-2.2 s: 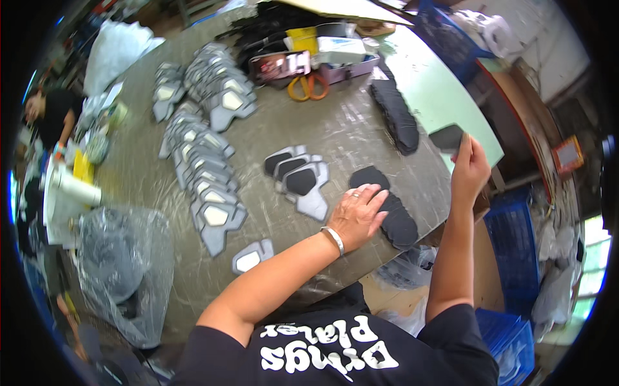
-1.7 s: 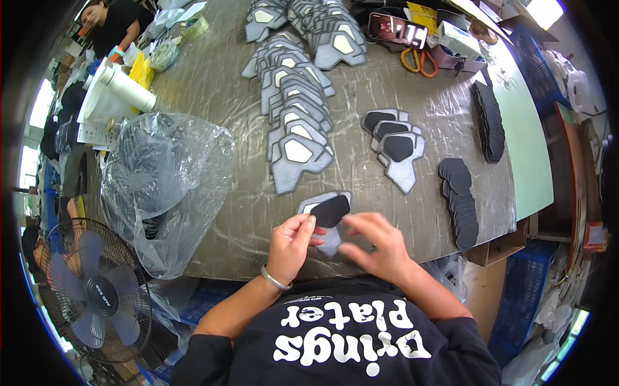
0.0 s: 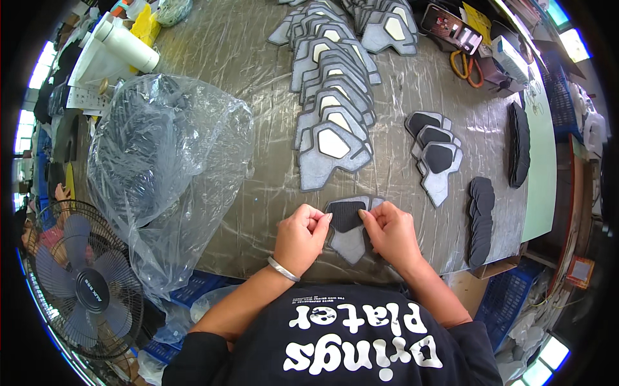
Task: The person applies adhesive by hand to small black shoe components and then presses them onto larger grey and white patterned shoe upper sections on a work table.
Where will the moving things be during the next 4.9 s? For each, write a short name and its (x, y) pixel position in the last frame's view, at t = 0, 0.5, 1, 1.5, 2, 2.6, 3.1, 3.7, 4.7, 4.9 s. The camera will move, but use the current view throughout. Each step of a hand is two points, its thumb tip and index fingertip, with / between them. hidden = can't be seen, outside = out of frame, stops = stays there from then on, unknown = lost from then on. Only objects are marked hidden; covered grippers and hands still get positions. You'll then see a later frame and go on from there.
black shoe patch: (346, 214) (342, 209) (344, 209) (355, 210) (445, 168) stops
grey and white shoe upper: (349, 230) (351, 226) (351, 225) (357, 228) (443, 180) stops
black shoe patch: hidden hidden hidden hidden hidden (475, 188) (475, 188) (476, 193) (353, 201) (350, 209)
grey and white shoe upper: (329, 152) (329, 152) (329, 152) (329, 152) (337, 179) (335, 193) (349, 200) stops
grey and white shoe upper: hidden hidden hidden hidden (340, 149) (340, 162) stops
left hand: (328, 217)/(323, 219) (337, 248)/(339, 218) (340, 258)/(344, 222) (335, 253)/(328, 212) (329, 212)/(310, 178) (327, 229)/(313, 196) (407, 245)/(421, 222) (459, 211)/(470, 197) (334, 203)/(335, 199) (330, 209)/(331, 196)
right hand: (363, 213)/(372, 222) (336, 250)/(339, 209) (351, 258)/(353, 219) (373, 216)/(372, 196) (486, 199)/(490, 184) (484, 206)/(491, 197) (468, 206)/(470, 208) (494, 201)/(489, 202) (355, 236)/(369, 215) (362, 216)/(369, 215)

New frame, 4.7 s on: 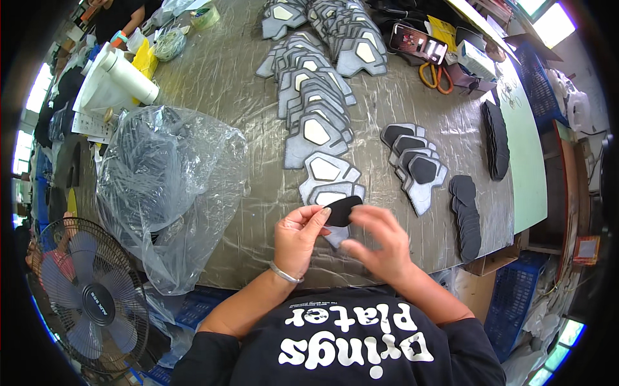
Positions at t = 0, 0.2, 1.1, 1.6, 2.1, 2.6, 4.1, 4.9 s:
black shoe patch: (341, 210) (339, 217) (331, 202) (333, 201) (335, 201) (332, 197) (423, 174) (423, 174)
grey and white shoe upper: (337, 211) (337, 211) (332, 213) (335, 213) (336, 214) (334, 210) (422, 185) (422, 185)
black shoe patch: hidden hidden hidden hidden hidden hidden (455, 184) (504, 181)
grey and white shoe upper: (328, 175) (328, 175) (328, 175) (328, 175) (328, 175) (328, 175) (347, 216) (346, 218)
left hand: (323, 212)/(325, 209) (321, 218)/(321, 207) (315, 202)/(300, 186) (315, 222)/(323, 197) (332, 238)/(324, 198) (332, 244)/(324, 211) (361, 250)/(366, 225) (460, 216)/(466, 193)
right hand: (345, 240)/(355, 218) (350, 222)/(358, 222) (341, 203)/(351, 215) (338, 212)/(351, 205) (333, 247)/(334, 207) (333, 246)/(338, 206) (458, 195)/(461, 196) (511, 188)/(511, 189)

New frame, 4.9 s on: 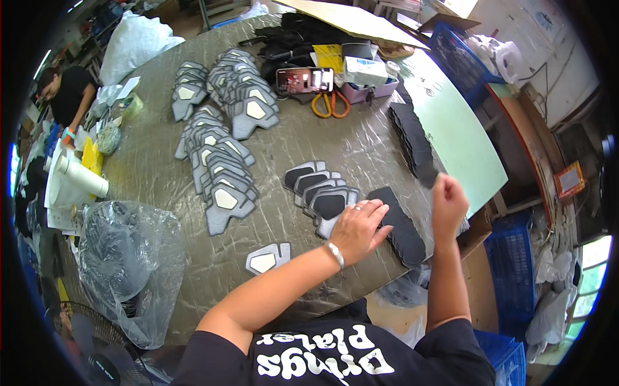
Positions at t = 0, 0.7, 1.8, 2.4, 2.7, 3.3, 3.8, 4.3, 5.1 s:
black shoe patch: (427, 175) (282, 270) (273, 261) (268, 259) (271, 257) (271, 258) (303, 141) stops
grey and white shoe upper: (268, 262) (268, 262) (272, 272) (275, 271) (275, 269) (277, 268) (278, 267) (278, 267) (309, 143)
stack of black-patched shoe uppers: (318, 192) (318, 192) (318, 192) (318, 192) (318, 192) (318, 192) (318, 192) (318, 192) (304, 135)
left hand: (387, 228)/(385, 204) (267, 276)/(267, 271) (260, 267)/(249, 256) (270, 286)/(264, 260) (277, 288)/(265, 259) (279, 297)/(266, 269) (278, 296)/(264, 268) (299, 265)/(275, 227) (294, 130)/(281, 117)
right hand: (437, 178)/(438, 178) (291, 268)/(301, 270) (280, 257)/(296, 255) (280, 287)/(267, 256) (290, 296)/(276, 266) (292, 291)/(283, 265) (282, 268)/(280, 241) (347, 224)/(344, 191) (291, 166)/(302, 134)

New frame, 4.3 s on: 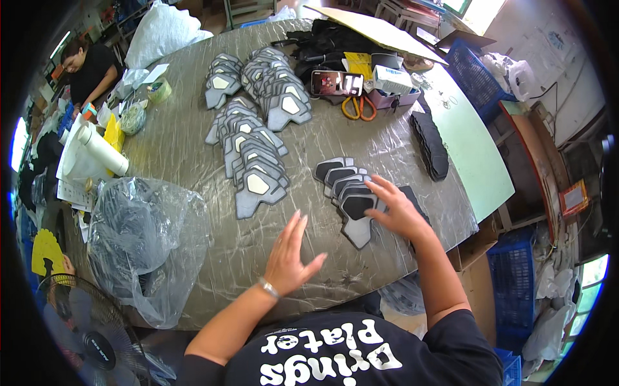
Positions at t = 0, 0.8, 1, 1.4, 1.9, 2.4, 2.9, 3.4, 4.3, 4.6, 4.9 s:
grey and white shoe upper: (358, 218) (331, 140) (331, 147) stops
stack of black-patched shoe uppers: (346, 190) (327, 133) stops
row of grey and white shoe uppers: (247, 152) (247, 152) (247, 152) (241, 151) (256, 164) (257, 175) (253, 172) (254, 180) (258, 183) stops
grey and white shoe upper: hidden hidden hidden hidden hidden (283, 123) (284, 131) (278, 103) (327, 256) (297, 276) (298, 280)
grey and white shoe upper: (257, 191) (257, 191) (257, 191) (254, 193) (269, 205) (267, 215) (271, 225) (282, 242) (292, 248) stops
left hand: (319, 256)/(298, 217) (317, 127)/(305, 114) (304, 151)/(287, 125) (225, 127)/(207, 117) (230, 117)/(230, 112) (222, 151)/(209, 139) (283, 226)/(254, 195) (300, 261)/(262, 225) (297, 266)/(286, 242) (282, 282)/(275, 265) (303, 305)/(290, 283)
right hand: (366, 219)/(365, 186) (312, 161)/(324, 132) (326, 184)/(338, 152) (261, 198)/(273, 160) (225, 111)/(242, 105) (227, 154)/(236, 127) (294, 126)/(295, 119) (293, 97)/(290, 91) (347, 244)/(340, 234) (320, 255)/(314, 247) (321, 287)/(317, 269)

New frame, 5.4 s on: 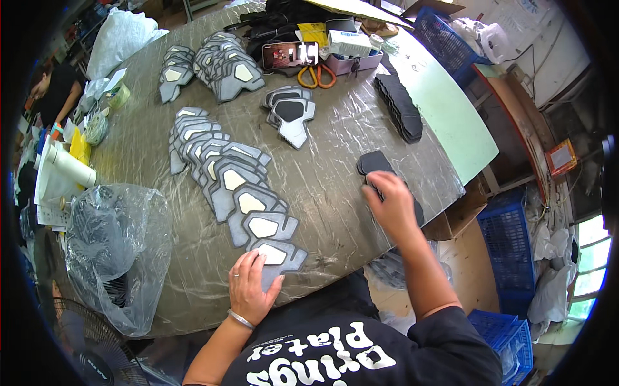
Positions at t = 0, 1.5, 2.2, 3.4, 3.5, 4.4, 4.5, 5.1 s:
black shoe patch: (373, 164) (386, 183) (277, 271) (275, 256) stops
left hand: (279, 279)/(263, 256) (383, 197)/(373, 175) (264, 271)/(263, 267) (260, 254)/(257, 250) (259, 258)/(253, 248) (300, 303)/(270, 254) (300, 306)/(269, 255) (300, 302)/(262, 253)
right hand: (362, 192)/(366, 180) (393, 185)/(396, 180) (300, 270)/(305, 275) (295, 258)/(304, 263) (295, 257)/(303, 262) (289, 303)/(280, 258) (293, 302)/(279, 262) (292, 263)/(295, 241)

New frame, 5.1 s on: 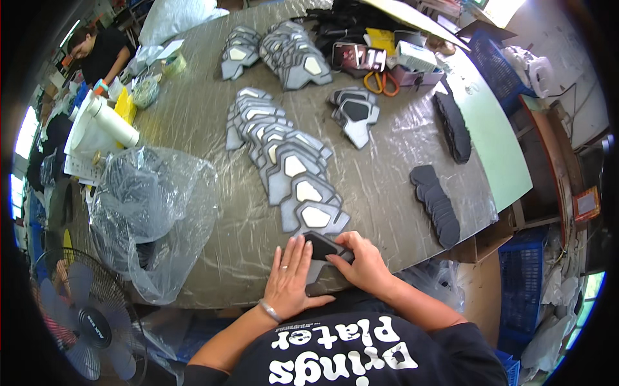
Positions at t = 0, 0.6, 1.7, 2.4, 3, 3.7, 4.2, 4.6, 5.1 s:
grey and white shoe upper: (320, 255) (358, 122) stops
black shoe patch: (321, 246) (357, 111) stops
grey and white shoe upper: (317, 221) (316, 224) (340, 257) (340, 257) (340, 257) (338, 252) stops
black shoe patch: (423, 176) hidden (423, 174) (382, 215) (335, 241) (335, 238) (335, 235) (334, 238) (337, 234)
left hand: (329, 296)/(306, 242) (324, 251)/(300, 216) (411, 207)/(415, 186) (364, 221)/(363, 217) (322, 248)/(307, 229) (320, 243)/(307, 229) (320, 255)/(325, 234) (333, 276)/(329, 240) (345, 285)/(331, 239)
right hand: (333, 256)/(340, 236) (377, 112)/(378, 96) (429, 172)/(430, 174) (380, 242)/(382, 227) (352, 241)/(356, 247) (348, 236)/(354, 243) (341, 247)/(343, 234) (331, 276)/(332, 234) (339, 286)/(341, 249)

